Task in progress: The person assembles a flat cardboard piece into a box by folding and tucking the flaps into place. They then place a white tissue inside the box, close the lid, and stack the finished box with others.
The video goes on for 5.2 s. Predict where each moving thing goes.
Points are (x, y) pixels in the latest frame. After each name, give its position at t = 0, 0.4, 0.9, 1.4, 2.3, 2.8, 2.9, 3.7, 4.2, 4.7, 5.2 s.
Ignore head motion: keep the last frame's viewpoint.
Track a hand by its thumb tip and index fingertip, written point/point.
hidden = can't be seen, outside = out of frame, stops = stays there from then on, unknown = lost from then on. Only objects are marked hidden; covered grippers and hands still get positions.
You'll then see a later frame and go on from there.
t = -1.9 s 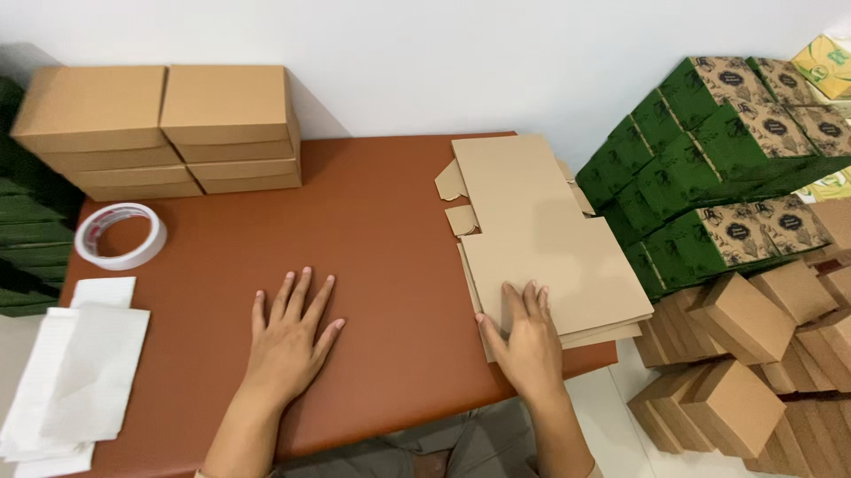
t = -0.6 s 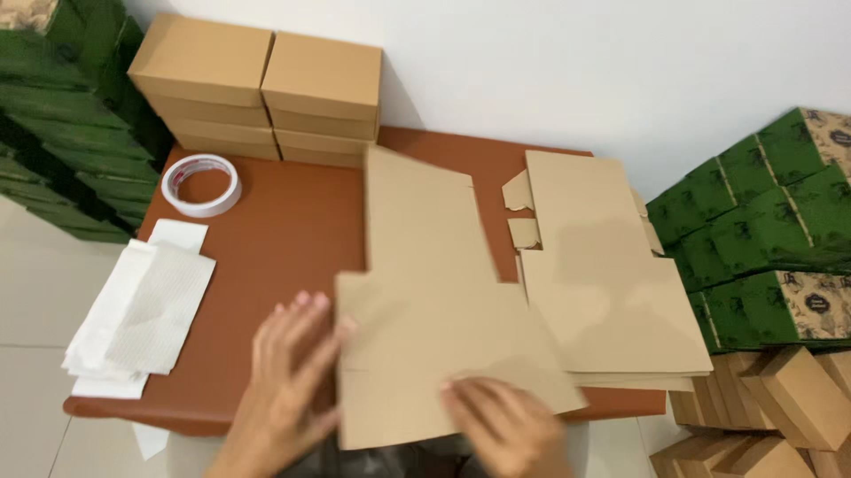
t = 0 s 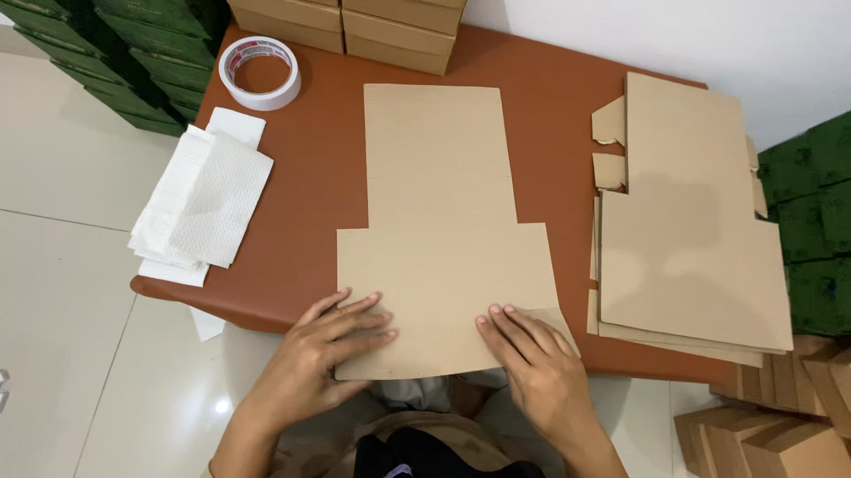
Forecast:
flat brown cardboard box blank: (443, 246) (450, 234) (439, 225) (435, 222) (429, 233) (445, 236) (446, 238) (460, 266) (440, 260) (422, 247) (431, 250)
left hand: (383, 375)/(395, 335) (380, 306)/(346, 329) (361, 294)/(385, 280) (355, 290)/(380, 274) (324, 289)/(348, 257) (402, 342)/(397, 261) (400, 356)/(399, 265) (365, 278)/(344, 295) (365, 276)/(349, 213) (342, 271)/(358, 227) (346, 264)/(358, 226)
right hand: (507, 346)/(480, 321) (487, 304)/(487, 270) (478, 344)/(484, 298) (385, 344)/(385, 301) (330, 352)/(331, 306) (510, 336)/(522, 278) (491, 348)/(517, 275) (559, 300)/(560, 278) (530, 288)/(533, 260) (354, 361)/(384, 281) (487, 358)/(505, 303)

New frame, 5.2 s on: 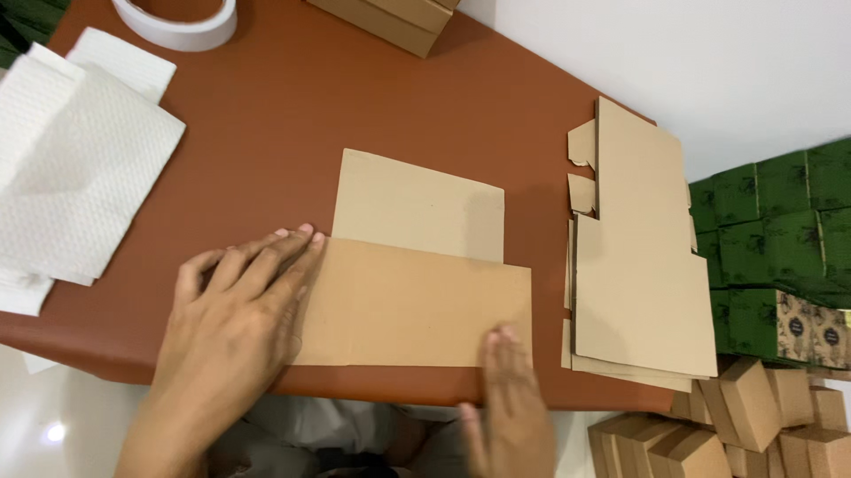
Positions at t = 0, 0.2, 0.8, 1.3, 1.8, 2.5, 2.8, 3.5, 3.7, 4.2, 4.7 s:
flat brown cardboard box blank: (415, 272) (414, 269) (409, 273) (418, 269) (424, 266) (405, 301) (411, 276) (425, 284) (464, 287) (458, 257) (453, 243)
left hand: (298, 286)/(320, 235) (301, 285)/(317, 240) (272, 303)/(309, 241) (318, 299)/(314, 242) (333, 331)/(337, 307) (384, 442)/(391, 362) (275, 343)/(249, 379) outside/(454, 394) (418, 460)/(412, 449) (387, 410)/(391, 397) (398, 380)/(378, 377)
right hand: (462, 401)/(492, 338) (493, 397)/(511, 341) (320, 400)/(322, 324) (435, 309)/(462, 243) (481, 319)/(513, 267) (455, 411)/(481, 322) (468, 414)/(487, 346) (531, 378)/(521, 362) (542, 413)/(510, 382) (494, 384)/(485, 367) (478, 392)/(479, 388)

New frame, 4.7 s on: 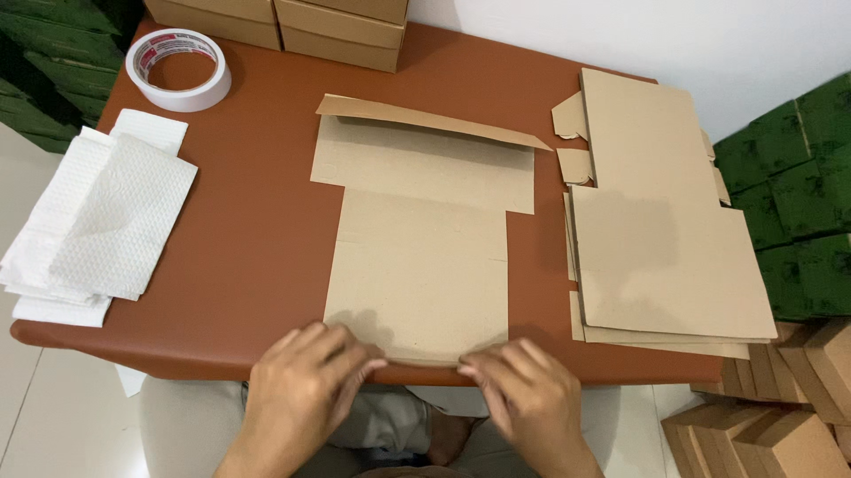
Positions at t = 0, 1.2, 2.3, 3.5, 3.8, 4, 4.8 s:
flat brown cardboard box blank: (423, 228) (409, 224) (410, 309) (397, 252) (400, 250) (398, 251) (405, 271)
left hand: (384, 359)/(368, 358) (301, 329)/(348, 273) (320, 342)/(370, 342) (328, 284)/(343, 270) (324, 290)/(343, 271) (325, 289)/(342, 265) (326, 332)/(210, 238)
right hand: (466, 366)/(467, 362) (324, 388)/(313, 342) (500, 435)/(478, 427) (378, 380)/(390, 309) (307, 383)/(316, 312) (404, 368)/(404, 309) (488, 332)/(492, 323)

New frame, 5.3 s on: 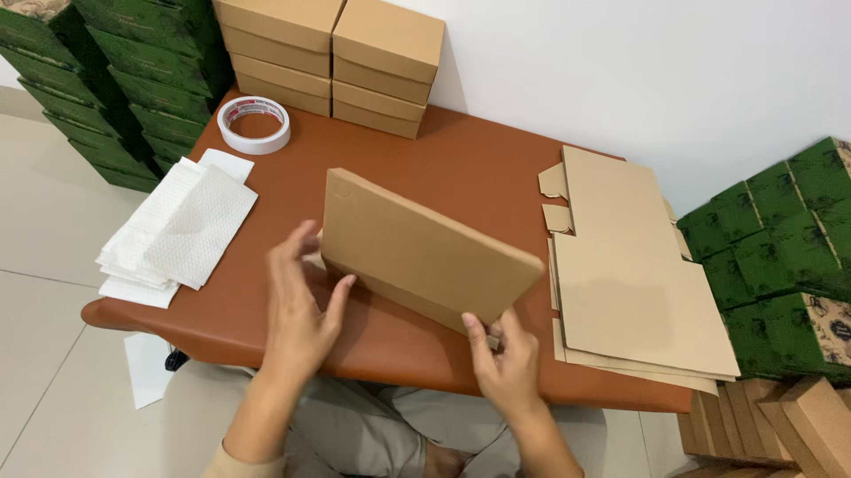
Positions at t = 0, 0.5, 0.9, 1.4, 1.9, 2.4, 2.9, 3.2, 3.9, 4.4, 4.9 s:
flat brown cardboard box blank: (425, 255) (369, 274) (395, 273) (389, 291) (383, 281) (380, 278) (381, 283) (379, 284) (382, 288) (376, 288) (372, 290)
left hand: (348, 277)/(310, 225) (341, 319)/(333, 294) (329, 280)/(272, 244) (414, 396)/(416, 313) (409, 337)/(396, 342) (401, 317)/(409, 307) (386, 322)/(409, 300) (386, 326)/(410, 299) (483, 347)/(477, 327) (476, 342)/(486, 319) (462, 343)/(480, 323)
right hand: (470, 320)/(476, 323) (388, 391)/(385, 353) (500, 364)/(503, 350) (444, 406)/(461, 333) (469, 347)/(468, 329) (476, 359)/(458, 336) (396, 377)/(389, 333) (484, 383)/(473, 340) (513, 334)/(522, 316) (511, 349)/(503, 333) (524, 367)/(517, 352)

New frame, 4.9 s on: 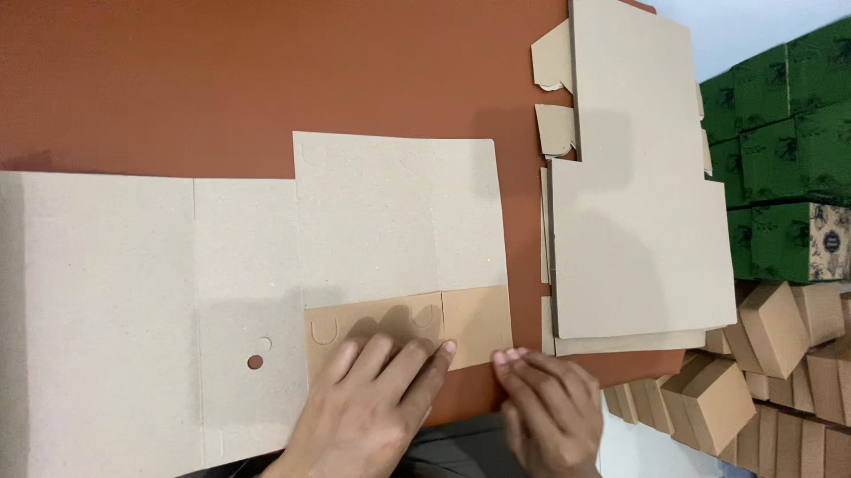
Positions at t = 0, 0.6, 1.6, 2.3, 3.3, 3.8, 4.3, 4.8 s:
flat brown cardboard box blank: (266, 299) (283, 296) (259, 282) (255, 290) (323, 227) (311, 231) (279, 232) (284, 245)
left hand: (419, 375)/(446, 340) outside/(215, 438) (191, 402)/(210, 396) outside/(82, 426) (181, 397)/(167, 406) (172, 382)/(162, 367) (127, 388)/(153, 391) outside/(108, 452)
right hand: (507, 385)/(497, 361) (454, 390)/(442, 375) (301, 400)/(270, 403) (245, 444)/(193, 415) (299, 350)/(313, 327) (316, 360)/(282, 357) (237, 412)/(174, 404) outside/(121, 444)

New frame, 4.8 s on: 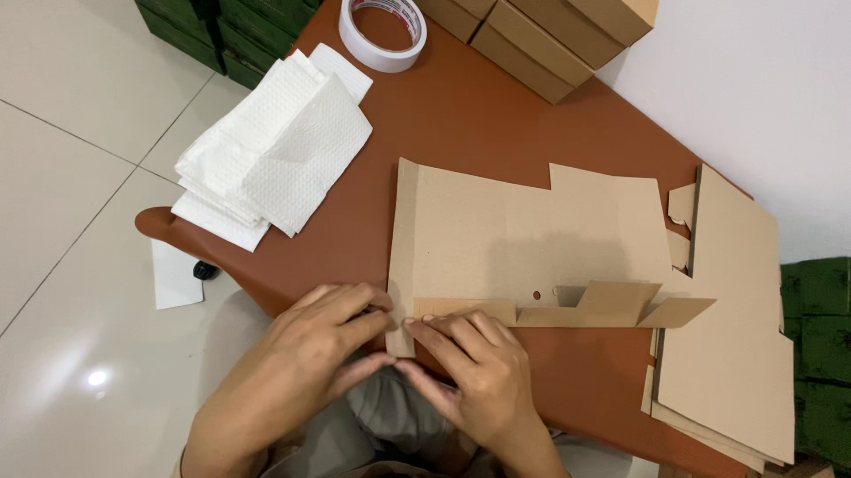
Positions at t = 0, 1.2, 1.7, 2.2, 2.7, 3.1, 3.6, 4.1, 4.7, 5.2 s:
flat brown cardboard box blank: (532, 248) (534, 259) (537, 328) (676, 315) (653, 312) (617, 319) (609, 310) (606, 305) (604, 304) (629, 316)
left hand: (391, 358)/(390, 330) (396, 346)/(381, 333) (329, 342)/(327, 344) (490, 313)/(549, 269) (542, 348)/(550, 333) (481, 356)/(497, 339) (485, 311)/(484, 274) (477, 292)/(493, 287) (502, 312)/(496, 262) (537, 309)/(522, 260)
right hand: (394, 356)/(411, 325) (422, 345)/(413, 313) outside (773, 406)/(781, 375) (566, 397)/(603, 336) (535, 374)/(523, 339) (529, 316)/(569, 270) (495, 341)/(483, 312) (549, 357)/(523, 325) (533, 411)/(561, 341)

